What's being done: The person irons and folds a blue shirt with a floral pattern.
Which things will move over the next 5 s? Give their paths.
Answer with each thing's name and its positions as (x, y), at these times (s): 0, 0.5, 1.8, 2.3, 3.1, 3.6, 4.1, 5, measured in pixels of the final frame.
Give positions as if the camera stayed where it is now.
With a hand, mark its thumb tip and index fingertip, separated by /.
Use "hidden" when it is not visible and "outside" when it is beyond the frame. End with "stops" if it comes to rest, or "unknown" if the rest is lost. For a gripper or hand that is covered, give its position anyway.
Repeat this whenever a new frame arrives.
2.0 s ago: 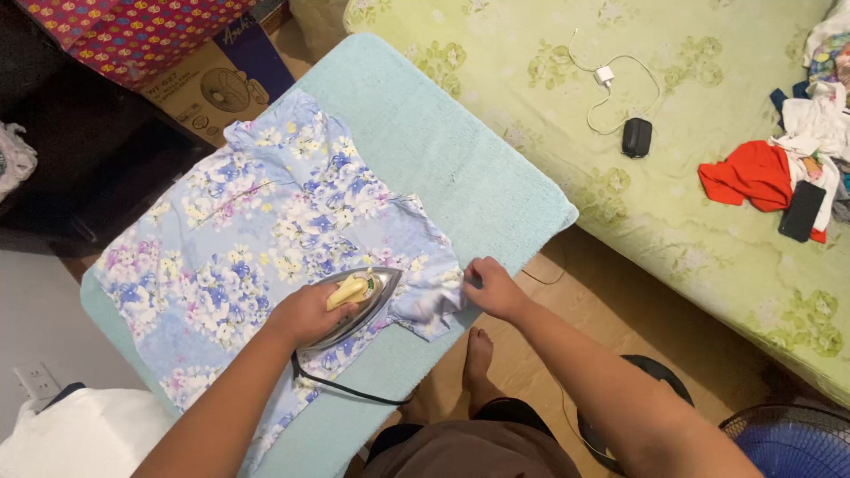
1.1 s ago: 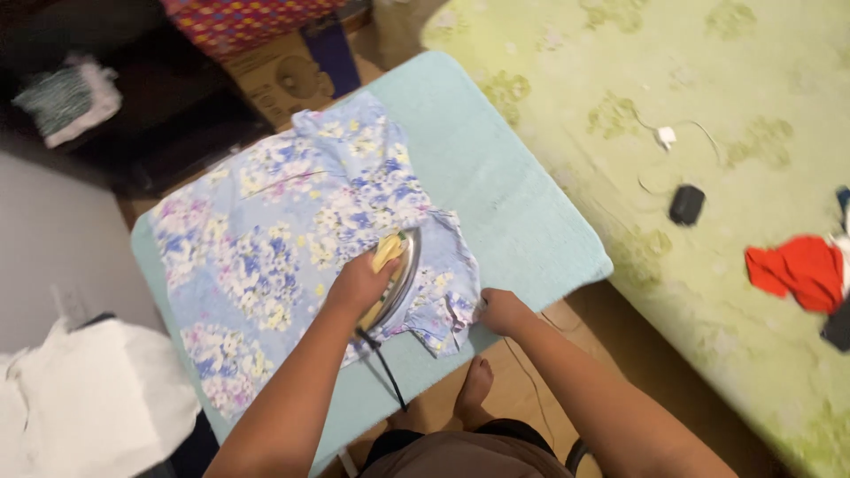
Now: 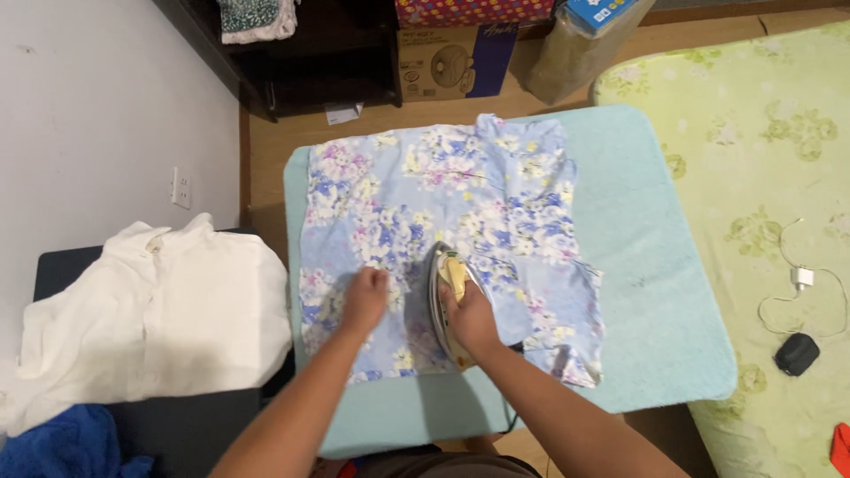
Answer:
cream and silver clothes iron: (457, 304) (427, 267) (375, 242) (334, 220) (345, 227) (358, 267) (321, 248) (412, 283)
blue floral shirt: (445, 250) (451, 250) (447, 250) (443, 247) (444, 239) (435, 238) (441, 232) (440, 243)
left hand: (382, 271)/(378, 278) (317, 206)/(303, 200) (316, 240)/(298, 225) (316, 295)/(303, 281) (327, 315)/(316, 317) (314, 325)/(313, 330) (323, 326)/(321, 338) (324, 344)/(326, 350)
right hand: (444, 287)/(455, 288) (425, 261)/(434, 258) (374, 242)/(376, 230) (332, 214)/(333, 202) (336, 222)/(341, 210) (357, 272)/(358, 260) (310, 246)/(314, 240) (415, 294)/(411, 282)

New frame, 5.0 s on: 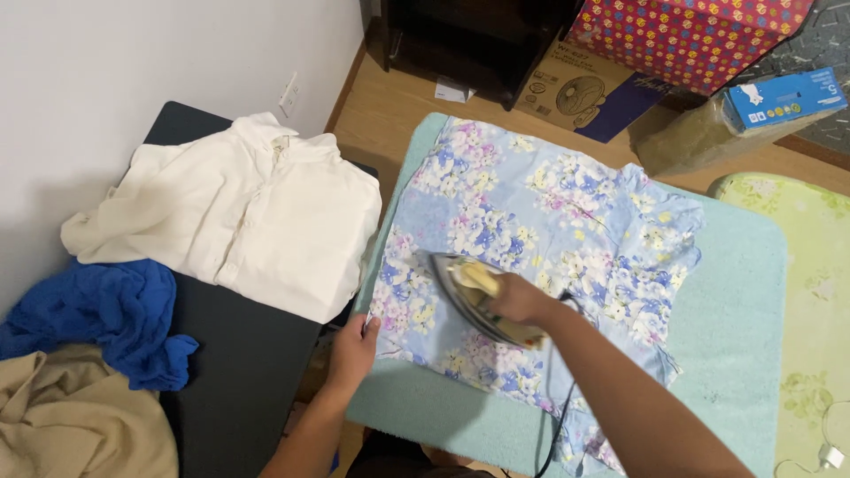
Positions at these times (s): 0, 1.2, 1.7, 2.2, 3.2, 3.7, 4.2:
cream and silver clothes iron: (483, 299) (484, 267) (503, 263) (530, 272) (559, 302) (513, 240) (570, 252)
left hand: (379, 319)/(375, 325) (480, 262)/(481, 242) (516, 277)/(497, 258) (546, 291)/(533, 272) (574, 324)/(560, 300) (530, 245)/(500, 229) (588, 260)/(559, 241)
right hand: (484, 310)/(481, 296) (618, 329)/(638, 334) (653, 372)/(648, 376) (651, 376)/(649, 381) (648, 374)/(641, 376) stops

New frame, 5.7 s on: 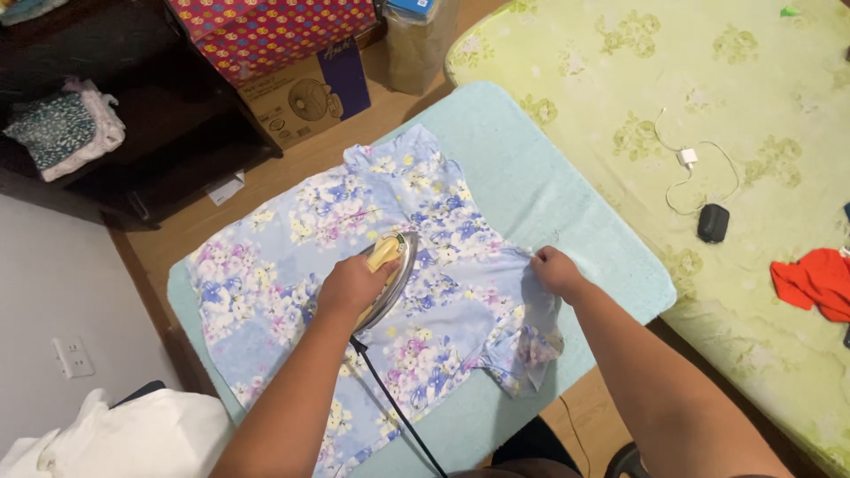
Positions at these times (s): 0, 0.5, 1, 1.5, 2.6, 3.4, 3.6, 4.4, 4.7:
cream and silver clothes iron: (384, 278) (391, 272) (400, 255) (433, 196) (441, 210) (438, 237) (454, 225) (402, 274) (450, 266)
blue floral shirt: (365, 295) (373, 282) (366, 292) (375, 287) (372, 286) (383, 279) (383, 279) (373, 293) (373, 293)
left hand: (399, 263)/(368, 275) (403, 265)/(377, 273) (414, 241)/(390, 257) (442, 173)/(416, 194) (455, 188)/(423, 204) (454, 231)/(429, 228) (471, 218)/(443, 217) (415, 282)/(392, 274) (465, 272)/(446, 259)
right hand: (531, 261)/(535, 264) (468, 188)/(482, 187) (450, 176)/(460, 175) (470, 235)/(485, 234) (494, 259)/(500, 259) (499, 259)/(510, 255) (505, 267)/(525, 264) (516, 294)/(526, 291) (529, 292)/(537, 293)

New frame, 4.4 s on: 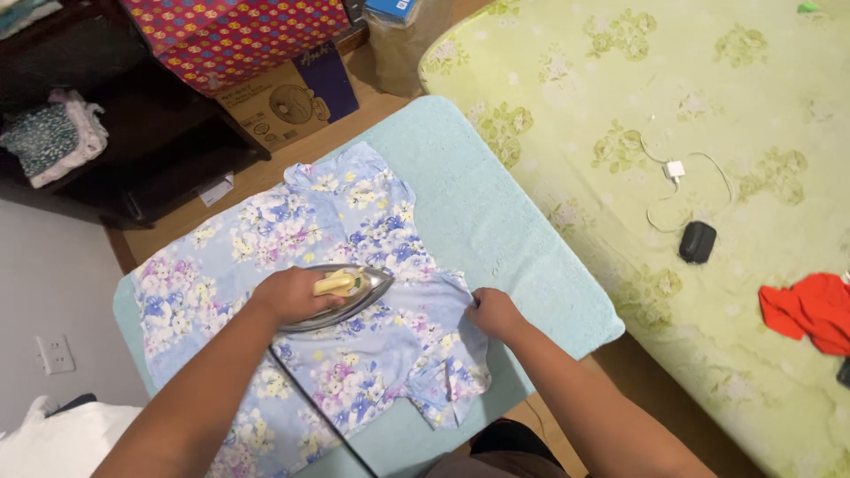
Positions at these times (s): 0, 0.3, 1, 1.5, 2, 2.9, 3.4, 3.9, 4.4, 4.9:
cream and silver clothes iron: (333, 295) (378, 289) (351, 299) (413, 296) (355, 287) (324, 282) (334, 314) (340, 287) (346, 318) (338, 280)
left hand: (343, 304)/(327, 294) (390, 296)/(378, 280) (360, 312)/(353, 294) (426, 315)/(410, 293) (371, 289)/(349, 283) (293, 307)/(297, 314) (236, 435)/(198, 451) (225, 454)/(221, 461) (225, 469)/(218, 474) (212, 388)/(192, 398)
right hand: (465, 313)/(476, 309) (477, 311)/(488, 311) (468, 332)/(479, 320) (475, 335)/(484, 327) (477, 331)/(486, 321) (310, 277)/(328, 268) (326, 318)/(335, 303) (337, 286)/(339, 273) (357, 316)/(344, 306) (335, 274)/(339, 262)

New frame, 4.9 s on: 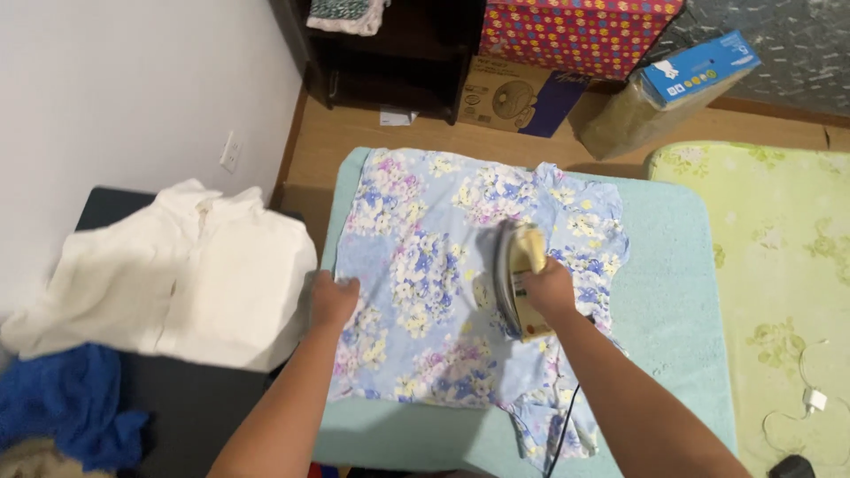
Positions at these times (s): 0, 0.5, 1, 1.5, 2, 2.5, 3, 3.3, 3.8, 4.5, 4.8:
cream and silver clothes iron: (523, 279) (522, 266) (511, 252) (481, 230) (410, 198) (473, 216) (495, 227) (421, 213) (371, 217) (445, 230) (527, 259)
left hand: (355, 279)/(331, 273) (370, 215)/(349, 215) (367, 196)/(355, 194) (362, 184)/(358, 191) (351, 241)/(339, 229) (346, 257)/(336, 256) (346, 253)/(335, 256) (343, 253)/(336, 255) (340, 283)/(331, 285) (336, 304)/(328, 304) (330, 302)/(325, 305)
right hand: (528, 274)/(533, 265) (527, 266)/(535, 259) (516, 255)/(522, 247) (488, 235)/(485, 222) (417, 199)/(413, 191) (480, 218)/(485, 210) (511, 231)/(506, 221) (433, 216)/(431, 203) (372, 218)/(372, 200) (455, 231)/(456, 218) (542, 263)/(539, 247)

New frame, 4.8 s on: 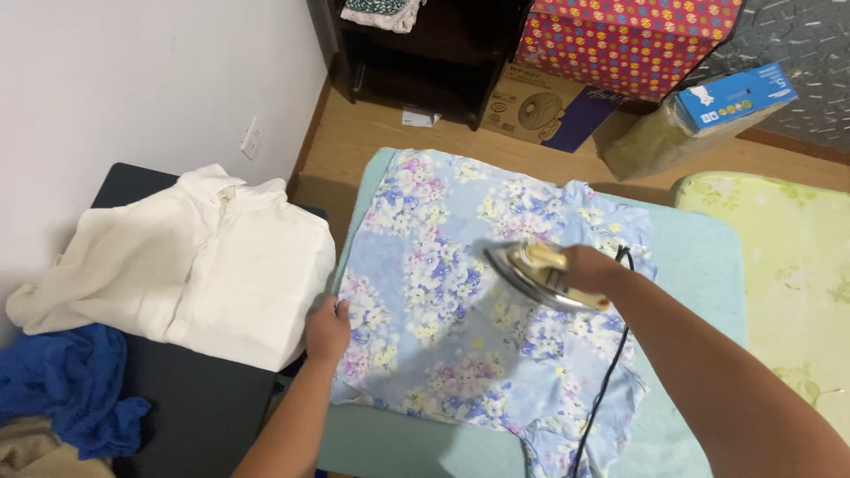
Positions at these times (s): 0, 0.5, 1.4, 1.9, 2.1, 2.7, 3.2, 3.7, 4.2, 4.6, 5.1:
cream and silver clothes iron: (546, 276) (472, 277) (393, 298) (503, 264) (518, 296) (442, 336) (366, 342) (456, 304) (564, 315) (558, 245) (567, 285)
left hand: (345, 301)/(339, 303) (344, 303)/(339, 306) (347, 339)/(331, 334) (345, 347)/(335, 353) (342, 359)/(332, 363) (332, 362)/(328, 373) (321, 367)/(320, 367) (379, 343)/(371, 319) (435, 321)/(430, 286) stops
right hand: (561, 281)/(559, 265) (491, 284)/(478, 262) (396, 305)/(389, 293) (520, 267)/(520, 251) (536, 304)/(528, 288) (450, 345)/(441, 328) (372, 350)/(363, 333) (464, 309)/(469, 299) (580, 320)/(586, 312) (573, 243)/(576, 236) (580, 285)/(585, 281)

